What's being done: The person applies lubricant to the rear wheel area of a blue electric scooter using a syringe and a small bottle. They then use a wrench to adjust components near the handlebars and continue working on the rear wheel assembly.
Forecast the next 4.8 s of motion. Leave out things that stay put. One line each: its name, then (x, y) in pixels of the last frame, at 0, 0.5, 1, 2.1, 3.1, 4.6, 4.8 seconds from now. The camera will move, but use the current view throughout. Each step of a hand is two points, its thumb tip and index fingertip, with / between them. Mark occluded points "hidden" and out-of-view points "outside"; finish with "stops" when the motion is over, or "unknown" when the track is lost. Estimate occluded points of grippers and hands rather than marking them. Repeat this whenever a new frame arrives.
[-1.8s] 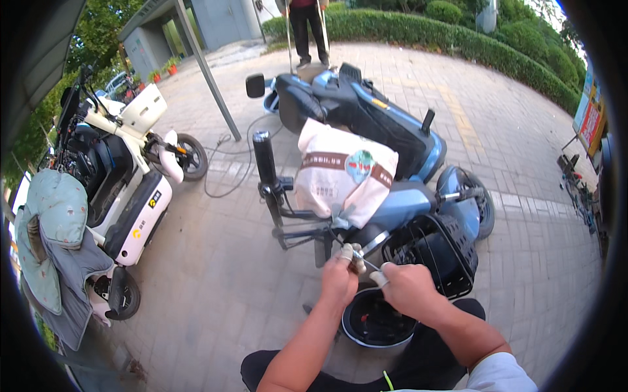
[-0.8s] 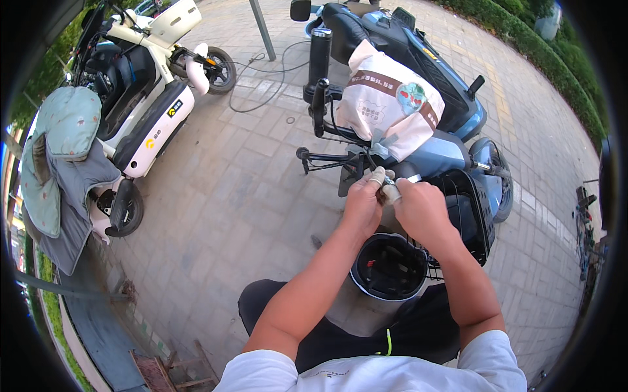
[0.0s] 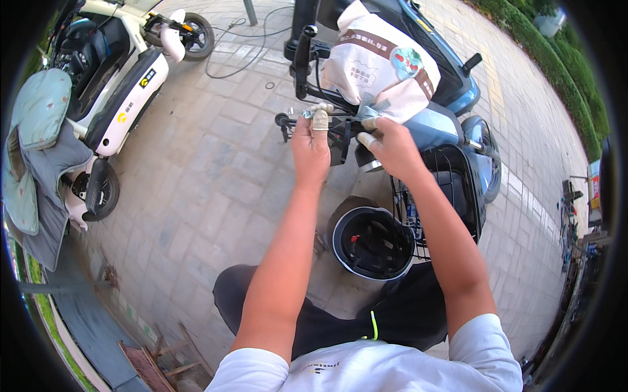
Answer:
black brake cable with metal ends: (336, 115) (335, 136) (307, 131) (319, 122) (324, 117) (355, 106) (348, 97)
left hand: (321, 115)/(327, 111) (345, 117)/(351, 127) (289, 103)/(302, 123) (284, 105)/(295, 123) (282, 104)/(301, 109) (348, 111)/(352, 127) (339, 109)/(344, 124)
right hand: (363, 137)/(367, 131) (343, 115)/(331, 122) (314, 115)/(302, 133) (344, 109)/(337, 115) (362, 128)/(363, 121) (355, 77)/(353, 71) (349, 76)/(344, 72)

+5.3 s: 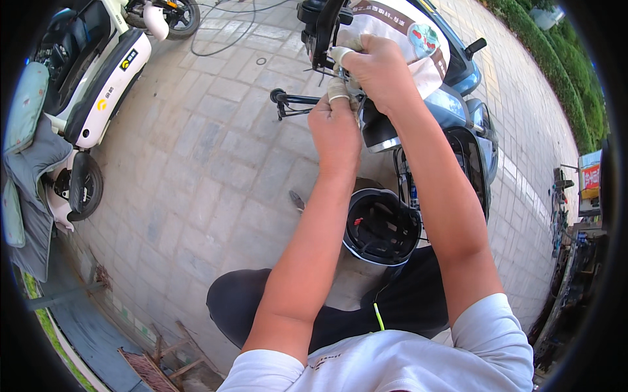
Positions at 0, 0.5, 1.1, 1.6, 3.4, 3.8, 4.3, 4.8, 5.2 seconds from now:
black brake cable with metal ends: (341, 78) (333, 78) (317, 82) (315, 84) (324, 93) stops
dark-handled pliers: (298, 202) (298, 202) (298, 202) (298, 202) (298, 202) (298, 202) (298, 202) (298, 202) (316, 203)
left hand: (335, 82)/(357, 100) (326, 80)/(346, 101) (308, 86)/(330, 96) (308, 79)/(324, 89) (335, 84)/(343, 90) (338, 85)/(344, 91) (325, 88)/(325, 90) (301, 204)/(289, 208) (316, 216)/(296, 219)
right hand: (339, 55)/(341, 55) (346, 67)/(341, 58) (323, 86)/(321, 86) (317, 84)/(317, 91) (436, 102)/(444, 96) (437, 107)/(445, 98) (436, 106)/(444, 96) (451, 151)/(449, 134) (413, 275)/(414, 255)

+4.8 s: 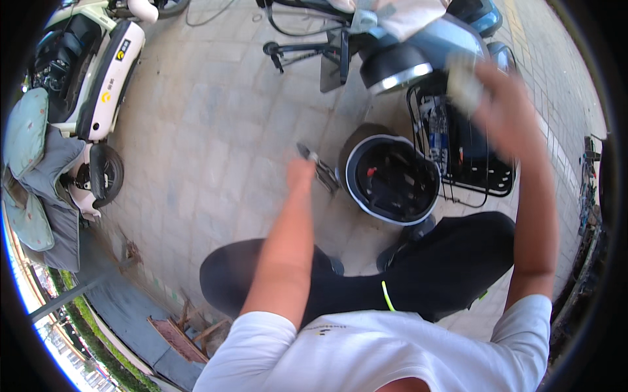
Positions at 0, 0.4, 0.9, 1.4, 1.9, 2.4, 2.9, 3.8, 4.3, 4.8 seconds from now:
black brake cable with metal ends: (289, 33) (289, 33) (289, 33) (289, 33) (289, 33) (289, 33) (289, 33) (289, 33) (289, 33) outside
dark-handled pliers: (320, 169) (322, 152) (461, 171) hidden hidden hidden hidden outside outside outside
left hand: (314, 156)/(303, 161) (331, 167)/(311, 172) (371, 213)/(346, 219) unknown
right hand: (462, 90)/(460, 70) (414, 245)/(417, 219) (438, 262)/(442, 251) unknown

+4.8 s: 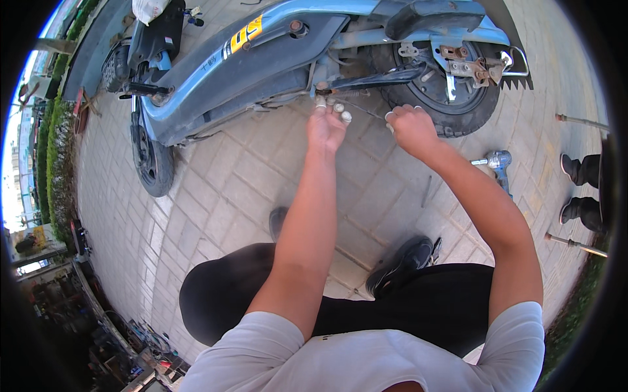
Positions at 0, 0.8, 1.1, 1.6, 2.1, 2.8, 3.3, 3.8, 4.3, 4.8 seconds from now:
black brake cable with metal ends: (363, 110) (354, 128) (365, 104) (359, 95) (352, 114) (358, 87) (346, 93) (299, 107) (297, 123) (258, 117)
left hand: (318, 97)/(329, 96) (333, 107)/(336, 102) (322, 109)/(319, 104) (304, 105)/(297, 100) (298, 105)/(295, 93) (295, 103)/(291, 95) (288, 112)/(290, 105) (279, 122)/(277, 118) (270, 144)/(267, 138) (256, 164)/(261, 154)
right hand: (396, 124)/(396, 122) (378, 149)/(379, 147) (398, 121)/(399, 116) (401, 102)/(408, 100) (393, 140)/(400, 134) (412, 93)/(414, 91) (403, 98)/(402, 96) (350, 141)/(353, 133) (303, 98)/(306, 109) (244, 139)/(252, 146)

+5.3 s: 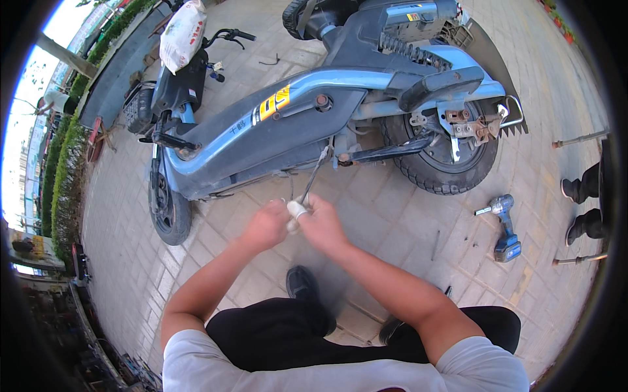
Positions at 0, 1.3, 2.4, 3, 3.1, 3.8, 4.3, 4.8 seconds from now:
black brake cable with metal ends: (310, 181) (371, 116) (383, 122) (388, 120) (391, 121) (395, 121) (399, 124) (405, 126)
left hand: (285, 224)/(290, 216) (348, 111)/(355, 109) (348, 112)/(364, 114) (354, 115)/(366, 112) (355, 115)/(366, 113) (364, 122)/(373, 115) (376, 126)/(377, 119) (379, 123)/(382, 119)
right hand: (294, 202)/(296, 206) (352, 167)/(343, 165) (400, 134)/(396, 125) (410, 143)/(407, 134) (415, 138)/(416, 130) (412, 131)/(417, 130) (417, 128)/(418, 128) (425, 133)/(422, 134)

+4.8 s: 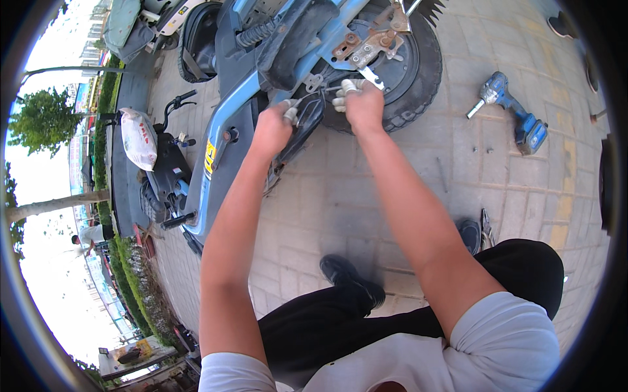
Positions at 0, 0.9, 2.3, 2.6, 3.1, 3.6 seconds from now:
left hand: (289, 111)/(292, 103) (285, 123)/(287, 115) (288, 118)/(288, 118) (294, 111)/(293, 116) (305, 105)/(301, 109) (289, 127)/(284, 119)
right hand: (340, 84)/(340, 85) (367, 92)/(367, 94) (364, 88)/(369, 90) (366, 97)/(372, 96) (365, 95)/(375, 93) (370, 90)/(378, 86)

